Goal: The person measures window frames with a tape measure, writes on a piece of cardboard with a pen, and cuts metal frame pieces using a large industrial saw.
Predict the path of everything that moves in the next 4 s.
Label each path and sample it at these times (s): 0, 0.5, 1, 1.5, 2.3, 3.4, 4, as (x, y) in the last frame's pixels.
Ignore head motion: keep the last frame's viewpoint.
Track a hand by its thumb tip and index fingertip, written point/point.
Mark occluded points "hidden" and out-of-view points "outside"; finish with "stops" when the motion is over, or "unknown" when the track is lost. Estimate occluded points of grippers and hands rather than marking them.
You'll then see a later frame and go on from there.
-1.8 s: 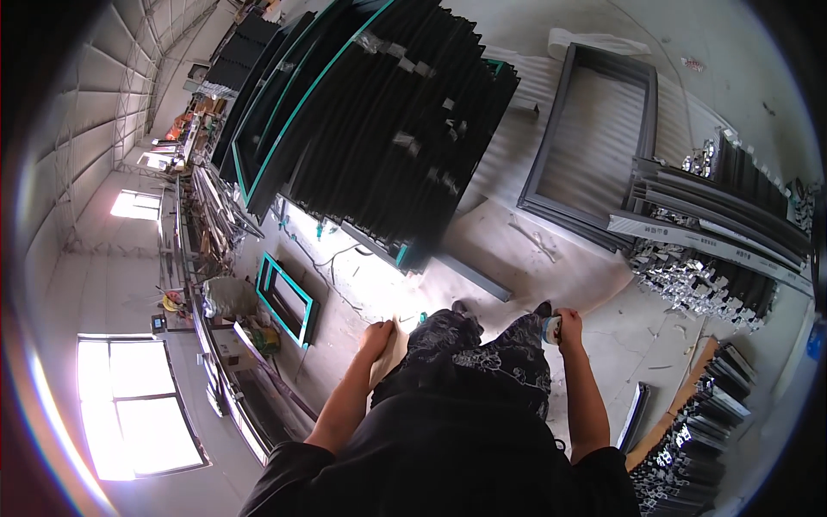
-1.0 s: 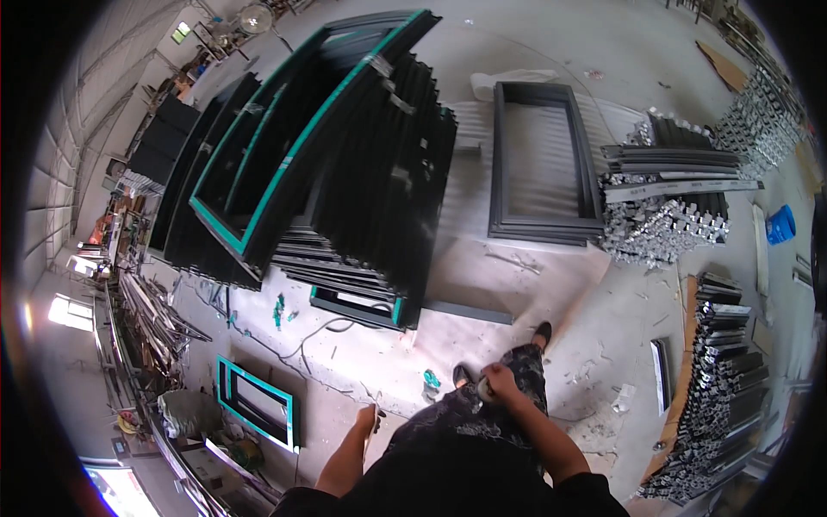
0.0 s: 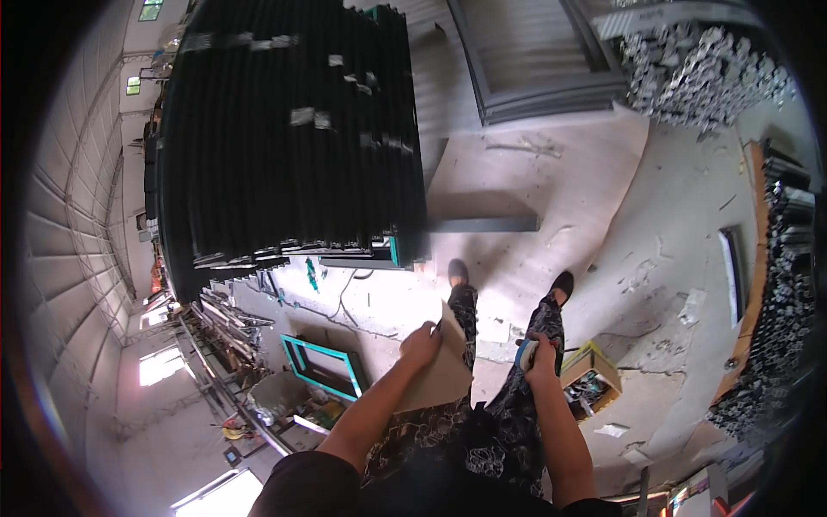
torn brown cardboard piece: (439, 370) (423, 275) (415, 286) (414, 296) (405, 305) (385, 306) (385, 304)
blue and white tape measure: (527, 354) (469, 339) (471, 332) (471, 332) (471, 325) (469, 316) (471, 317)
red and black pen: hidden (482, 329) (483, 323) (484, 322) (483, 315) (484, 309) (487, 309)
left hand: (438, 333)/(432, 326) (412, 250)/(393, 235) (405, 253)/(388, 239) (397, 255)/(377, 241) (383, 266)/(359, 253) (364, 268)/(346, 253) (362, 268)/(345, 251)
right hand: (533, 335)/(528, 334) (477, 323)/(471, 323) (477, 316)/(472, 317) (478, 317)/(471, 316) (477, 309)/(470, 309) (475, 302)/(470, 303) (476, 301)/(470, 301)

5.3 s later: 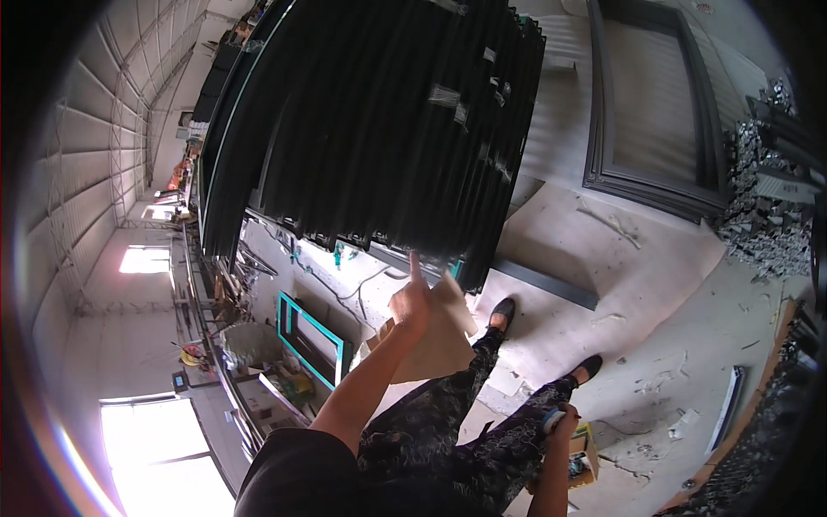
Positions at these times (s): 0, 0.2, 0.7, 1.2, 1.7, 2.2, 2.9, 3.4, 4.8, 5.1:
torn brown cardboard piece: (433, 339) (440, 338) (439, 325) (448, 331) (474, 336) (494, 312) (473, 313) (457, 317) (544, 324) (543, 334)
blue and white tape measure: (553, 420) (549, 422) (583, 433) (623, 413) (674, 303) (707, 291) (638, 353) (671, 311) (638, 320) (638, 286)
red and black pen: hidden hidden hidden hidden hidden (705, 261) (645, 315) (678, 279) (622, 270) (615, 225)
left hand: (422, 293)/(407, 255) (422, 294)/(411, 256) (422, 290)/(408, 252) (425, 292)/(407, 261) (441, 309)/(415, 287) (443, 299)/(417, 274) (422, 279)/(391, 259) (410, 292)/(387, 267) (461, 293)/(484, 303) (433, 315)/(473, 301)
right hand: (567, 404)/(562, 406) (562, 407)/(556, 409) (597, 416)/(593, 414) (638, 391)/(632, 392) (666, 275)/(663, 277) (692, 269)/(690, 278) (626, 322)/(624, 327) (664, 284)/(659, 288) (587, 285)/(594, 277) (583, 249)/(592, 253)

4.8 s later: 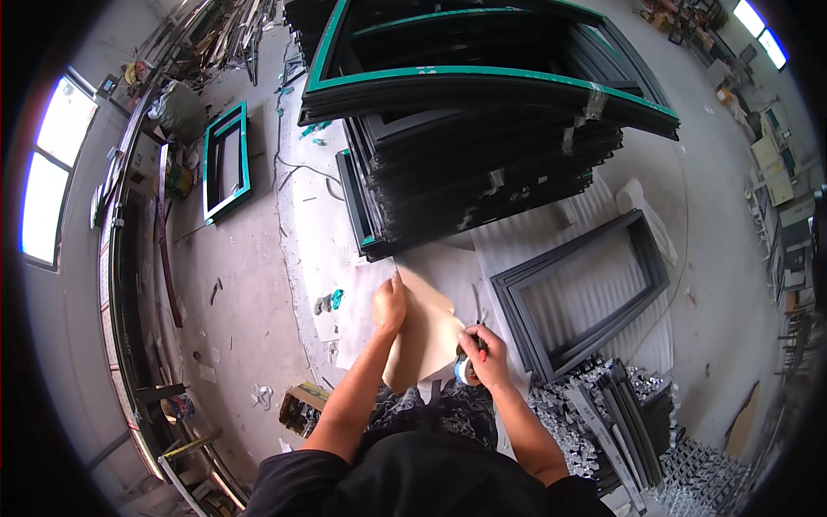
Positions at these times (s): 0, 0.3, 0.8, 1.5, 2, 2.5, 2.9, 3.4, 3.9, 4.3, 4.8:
torn brown cardboard piece: (421, 331) (422, 336) (419, 345) (419, 338) (418, 349) (418, 348) (417, 348) (418, 357) (350, 336) (260, 387) (323, 399)
blue and white tape measure: (465, 371) (479, 359) (487, 349) (424, 385) (420, 388) (426, 393) (433, 391) (442, 386) (437, 396) (403, 419) (358, 415)
red and black pen: (478, 346) (495, 330) (510, 320) (450, 363) (446, 371) (454, 375) (461, 371) (472, 362) (471, 381) (427, 395) (364, 379)
left hand: (396, 274)/(397, 287) (378, 273)/(399, 285) (390, 305)/(399, 309) (391, 307)/(405, 309) (391, 315)/(405, 315) (389, 320)/(404, 318) (387, 319)/(401, 320) (392, 323)/(402, 321) (313, 294)/(331, 293) (287, 365)/(311, 356) (351, 394)/(363, 390)
right hand: (460, 337)/(465, 337) (474, 324)/(475, 329) (496, 304)/(484, 303) (428, 349)/(432, 346) (425, 354)/(429, 353) (434, 357)/(437, 358) (437, 356)/(440, 357) (448, 349)/(449, 347) (457, 360)/(442, 358) (409, 382)/(400, 380) (348, 374)/(345, 370)

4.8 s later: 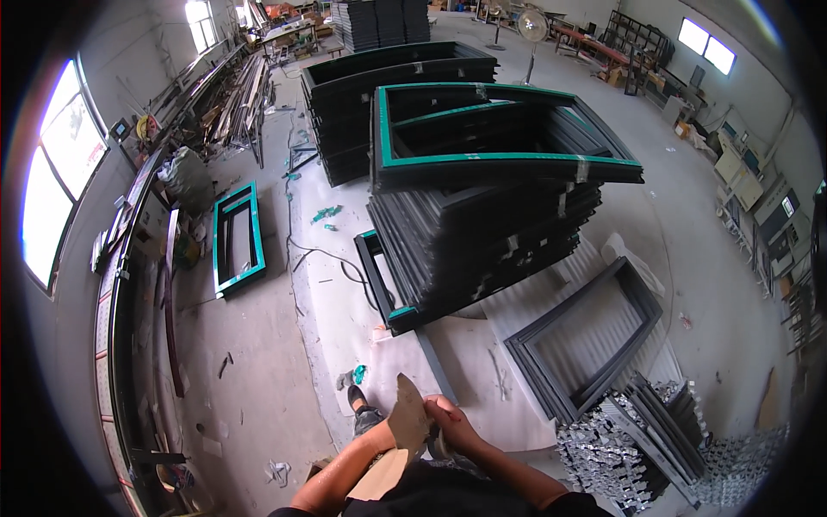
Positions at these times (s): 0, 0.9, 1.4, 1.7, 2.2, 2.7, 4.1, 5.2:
torn brown cardboard piece: (403, 434) (321, 217) (504, 285) (540, 284) (517, 279) (518, 254) (496, 254) (547, 248)
blue and white tape measure: (439, 443) (460, 394) (608, 364) (592, 363) (550, 331) (499, 298) (434, 264) (467, 276)
red and black pen: (442, 407) (460, 384) (602, 352) (587, 347) (550, 308) (518, 281) (510, 237) (534, 259)
left hand: (433, 422)/(442, 418) (312, 239)/(328, 240) (453, 282)/(449, 291) (509, 270)/(504, 270) (505, 267)/(505, 271) (500, 288)/(499, 294) (444, 267)/(429, 268) (476, 275)/(472, 279)
right hand: (429, 403)/(420, 405) (447, 382)/(449, 382) (595, 347)/(598, 351) (579, 344)/(580, 344) (542, 307)/(539, 311) (508, 274)/(500, 276) (497, 225)/(499, 232) (517, 247)/(517, 253)

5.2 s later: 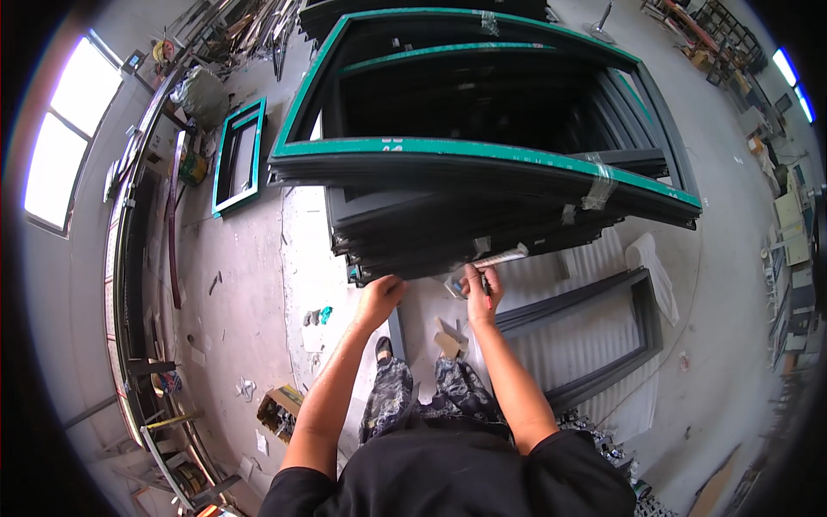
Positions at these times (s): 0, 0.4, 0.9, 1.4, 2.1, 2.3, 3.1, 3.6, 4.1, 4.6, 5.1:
blue and white tape measure: (392, 287) (433, 316) (394, 321) (330, 263) (317, 251) (316, 252) (317, 244) stops
red and black pen: (487, 288) (465, 327) (506, 307) (483, 236) (486, 235) (486, 235) (469, 239) stops
left hand: (405, 287)/(403, 287) (443, 326)/(441, 312) (403, 330)/(402, 327) (343, 271)/(344, 268) (342, 264)/(344, 255) (344, 262)/(345, 254) stops
right hand: (469, 266)/(469, 273) (442, 303)/(448, 300) (486, 277)/(484, 286) (469, 221)/(471, 226) (469, 218)/(471, 224) (468, 218)/(470, 223) (450, 224)/(462, 225) (446, 227)/(461, 226) (444, 227)/(458, 227) (445, 227)/(456, 228) (448, 221)/(454, 227)

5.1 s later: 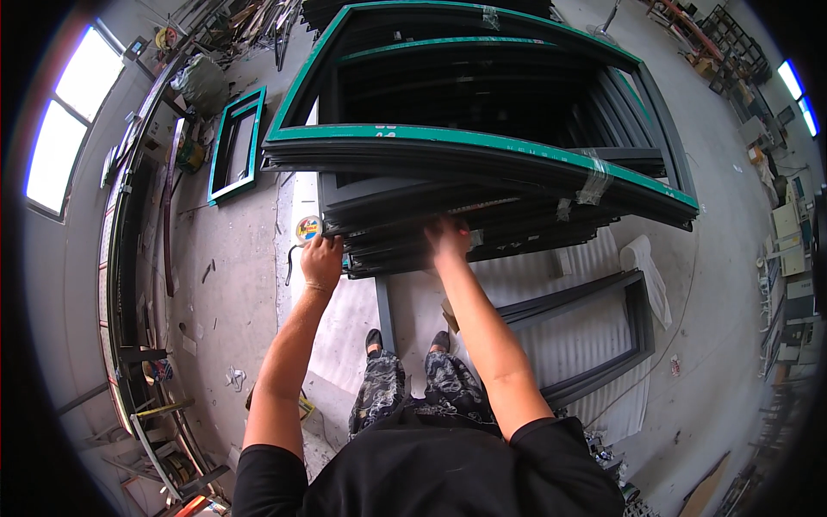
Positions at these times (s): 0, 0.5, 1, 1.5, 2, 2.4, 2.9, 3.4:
blue and white tape measure: (309, 230) (309, 230) (310, 230) (311, 230) (311, 229) (309, 229) (323, 262) (395, 369)
red and black pen: (459, 230) (458, 227) (462, 226) (463, 224) (462, 225) (456, 232) (460, 279) (404, 350)
left hand: (336, 245)/(338, 239) (337, 244)/(337, 241) (339, 244)/(338, 240) (340, 244)/(339, 239) (339, 244)/(338, 237) (333, 243)/(335, 235) (333, 270)/(336, 265) (386, 368)/(387, 365)
right hand: (442, 213)/(447, 219) (442, 212)/(445, 216) (445, 209)/(450, 216) (446, 210)/(451, 215) (446, 211)/(450, 215) (442, 210)/(447, 219) (451, 258)/(444, 264) (391, 347)/(378, 353)

